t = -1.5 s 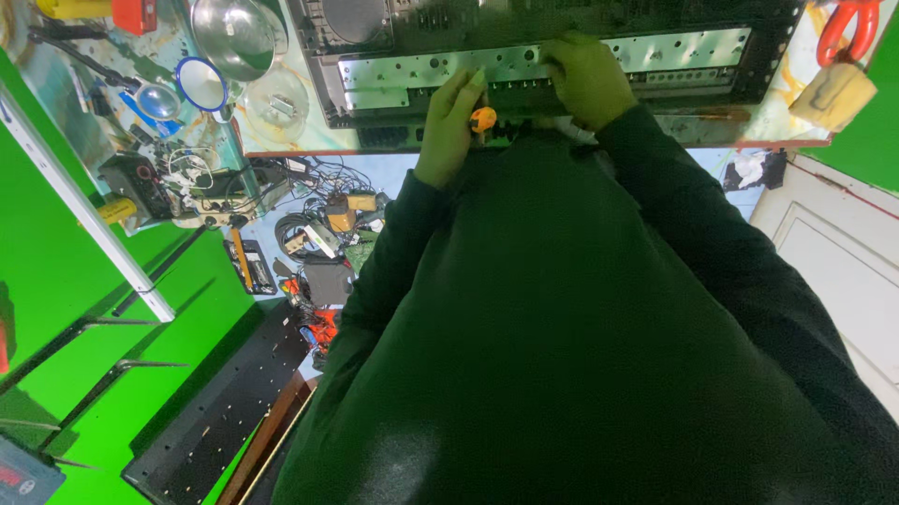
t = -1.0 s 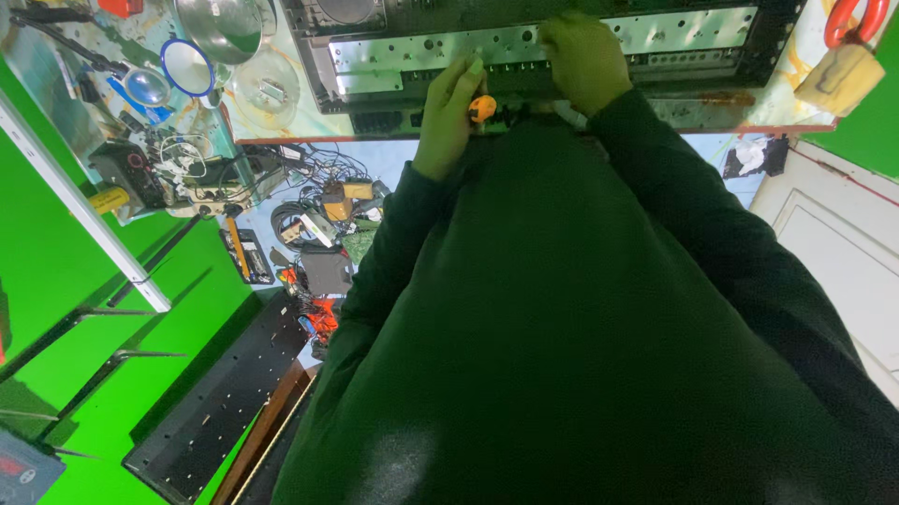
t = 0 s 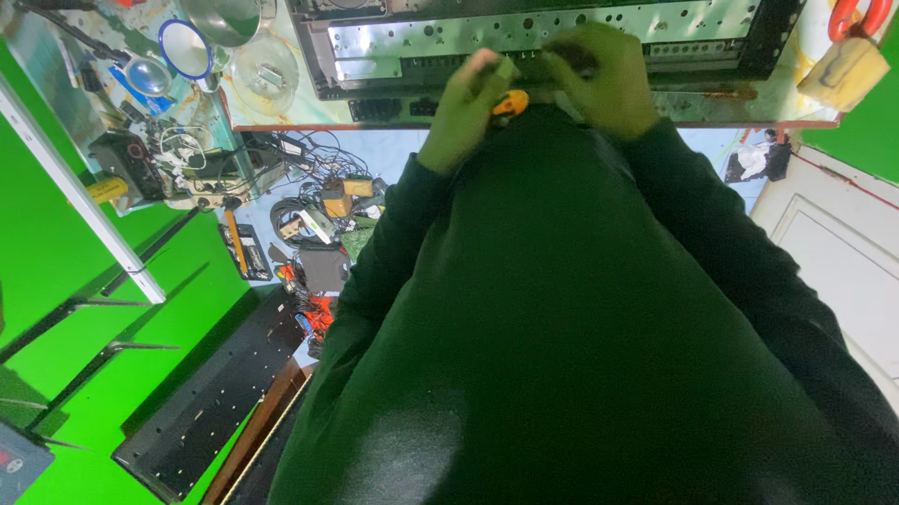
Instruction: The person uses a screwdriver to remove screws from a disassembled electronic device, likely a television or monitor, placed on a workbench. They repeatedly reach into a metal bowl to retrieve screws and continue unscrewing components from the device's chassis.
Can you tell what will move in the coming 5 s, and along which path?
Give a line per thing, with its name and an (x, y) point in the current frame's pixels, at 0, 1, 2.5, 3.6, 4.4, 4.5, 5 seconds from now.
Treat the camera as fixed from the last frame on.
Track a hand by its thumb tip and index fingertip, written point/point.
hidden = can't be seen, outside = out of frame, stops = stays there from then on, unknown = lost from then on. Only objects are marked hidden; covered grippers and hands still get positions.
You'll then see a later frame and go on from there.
orange and black screwdriver: (508, 102) (554, 100) (548, 94) (544, 91) (610, 71) (629, 81) (684, 119)
left hand: (508, 66)/(514, 77) (544, 69)/(545, 46) (530, 64)/(544, 48) (525, 64)/(533, 41) (566, 57)/(566, 41) (565, 86)/(571, 68) (568, 88)/(589, 57)
right hand: (552, 63)/(552, 45) (569, 39)/(572, 27) (561, 38)/(558, 28) (562, 33)/(559, 21) (591, 93)/(602, 56) (613, 98)/(631, 61) (612, 105)/(622, 82)

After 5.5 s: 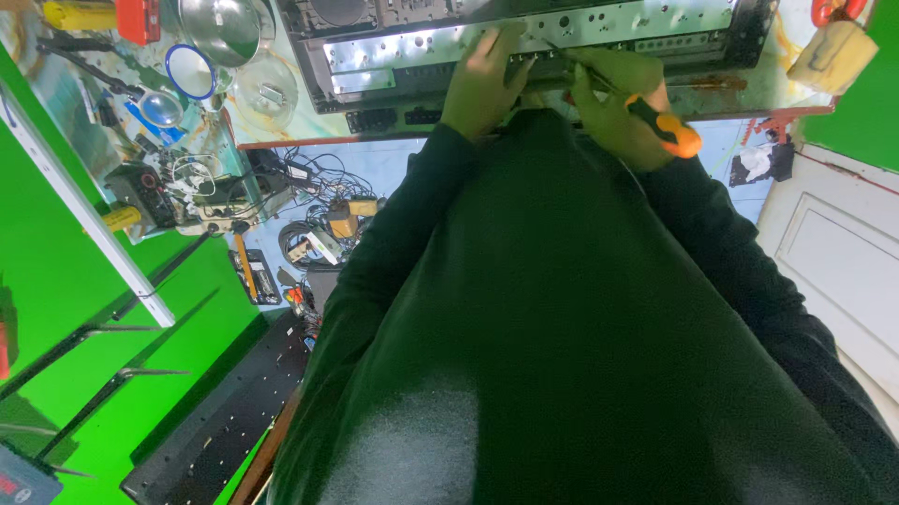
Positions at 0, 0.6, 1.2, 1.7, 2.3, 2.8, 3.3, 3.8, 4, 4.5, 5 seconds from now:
orange and black screwdriver: (646, 115) (613, 129) (609, 127) (603, 115) (603, 91) (595, 83) (601, 93) (619, 112) (619, 93) (620, 81) (620, 94)
left hand: (528, 63)/(515, 28) (532, 60)/(519, 32) (531, 58)/(521, 37) (530, 56)/(523, 38) (528, 57)/(523, 35) (523, 58)/(520, 40) (534, 103)/(542, 67) (601, 113)/(627, 79) (605, 97)/(617, 59) (594, 87)/(607, 44) (601, 97)/(615, 46)
right hand: (583, 73)/(574, 60) (551, 86)/(558, 71) (552, 83)/(555, 67) (556, 82)/(557, 65) (548, 75)/(551, 65) (547, 76)/(551, 68) (545, 71)/(555, 61) (593, 79)/(595, 68) (666, 101)/(659, 66) (633, 90)/(648, 63) (615, 101)/(631, 57)

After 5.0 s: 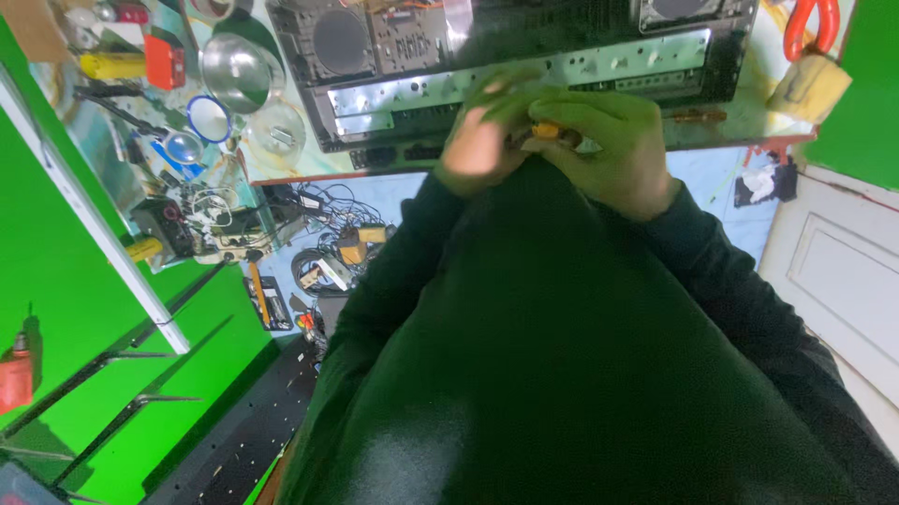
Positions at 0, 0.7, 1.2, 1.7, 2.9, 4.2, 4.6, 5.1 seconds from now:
left hand: (539, 132)/(544, 88) (530, 126)/(549, 105) (538, 114)/(541, 99) (534, 127)/(540, 115) (531, 117)/(542, 101) (524, 108)/(532, 72) (530, 117)/(536, 86) (527, 112)/(535, 100)
right hand: (534, 140)/(540, 102) (563, 144)/(546, 118) (560, 127)/(546, 101) (548, 141)/(536, 120) (563, 130)/(546, 98) (530, 118)/(520, 99) (541, 126)/(520, 103) (558, 137)/(527, 102)

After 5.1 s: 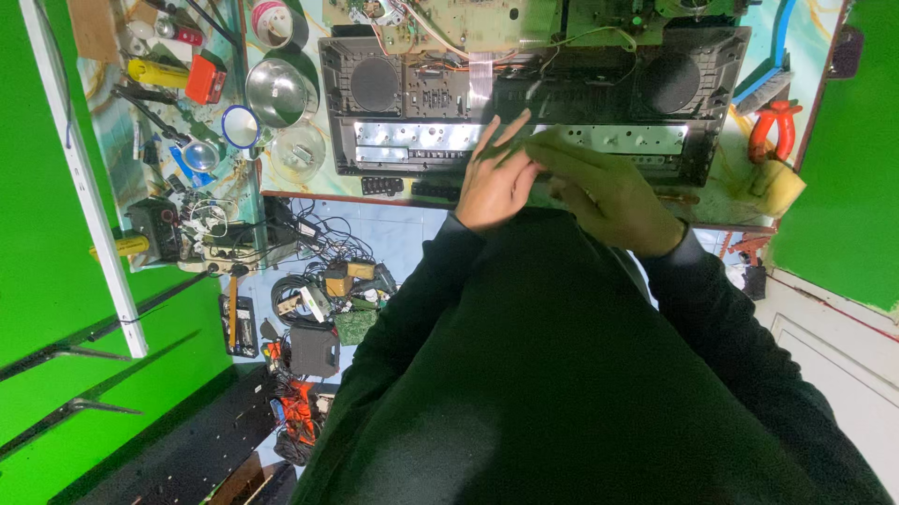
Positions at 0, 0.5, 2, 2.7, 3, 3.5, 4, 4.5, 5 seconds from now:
orange and black screwdriver: hidden hidden (541, 155) (556, 149) (529, 163) (480, 188) (425, 217) (253, 372) (219, 488)
left hand: (530, 168)/(538, 159) (536, 170)/(543, 149) (535, 163)/(540, 145) (531, 153)/(541, 145) (536, 164)/(540, 143) (529, 166)/(538, 143) (428, 223)/(426, 212) (261, 369)/(268, 367) (222, 469)/(233, 481)
right hand: (557, 187)/(536, 153) (551, 170)/(542, 149) (548, 160)/(545, 142) (564, 166)/(556, 144) (559, 165)/(536, 150) (549, 170)/(531, 147) (508, 194)/(503, 197) (294, 310)/(294, 306) (185, 450)/(189, 444)

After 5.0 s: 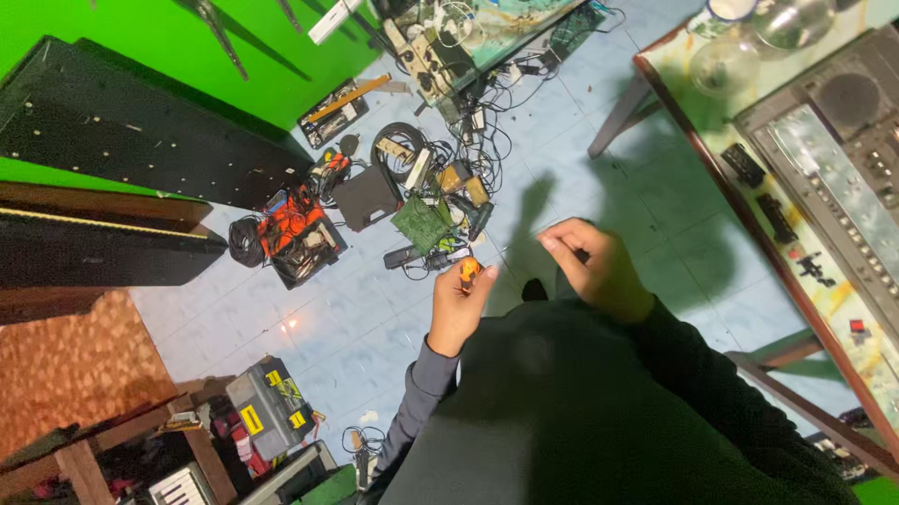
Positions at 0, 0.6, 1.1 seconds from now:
orange and black screwdriver: (468, 269) (444, 140) outside
left hand: (493, 266)/(481, 280) (464, 143)/(462, 146) outside
right hand: (548, 242)/(544, 238) (541, 105)/(558, 108) outside

